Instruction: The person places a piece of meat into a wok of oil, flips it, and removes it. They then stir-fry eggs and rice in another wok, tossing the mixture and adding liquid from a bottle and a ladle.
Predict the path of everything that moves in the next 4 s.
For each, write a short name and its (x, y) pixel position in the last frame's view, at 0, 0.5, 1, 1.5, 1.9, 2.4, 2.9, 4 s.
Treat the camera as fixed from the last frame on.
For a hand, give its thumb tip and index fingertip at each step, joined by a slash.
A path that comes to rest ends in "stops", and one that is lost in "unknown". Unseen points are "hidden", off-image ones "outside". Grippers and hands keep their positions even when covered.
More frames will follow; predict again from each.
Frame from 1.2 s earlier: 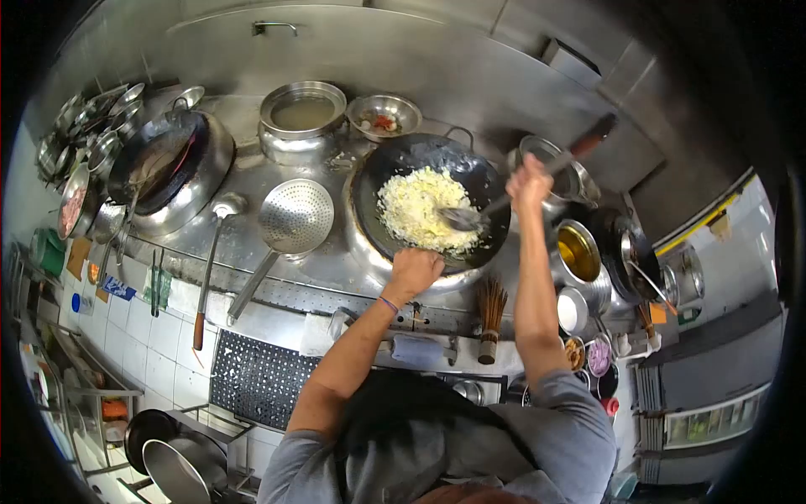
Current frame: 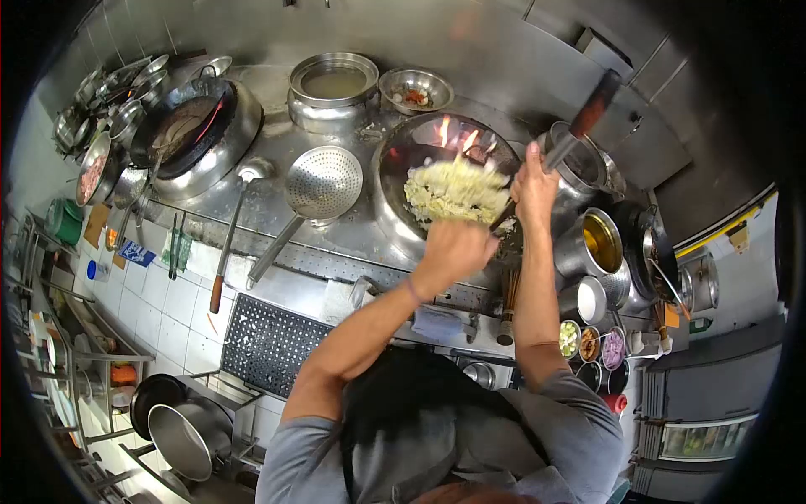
black wok with fried rice: (456, 205) (457, 181) (447, 179) (452, 177) (450, 179) (454, 177) (459, 177) (445, 198)
metal ladle with wooden handle: (544, 170) (564, 181) (512, 180) (503, 148) (483, 165) (508, 141) (481, 135) (536, 162)
left hand: (485, 249)/(471, 256) (472, 232)/(460, 241) (472, 235)/(459, 241) (470, 234)/(459, 240) (470, 235)/(460, 239) (467, 235)/(459, 238) (467, 236)/(460, 239) (487, 246)/(474, 253)
right hand: (534, 143)/(531, 168) (597, 145)/(583, 170) (519, 148)/(519, 170) (483, 133)/(487, 155) (472, 142)/(474, 161) (484, 126)/(483, 144) (471, 121)/(476, 140) (523, 140)/(524, 162)

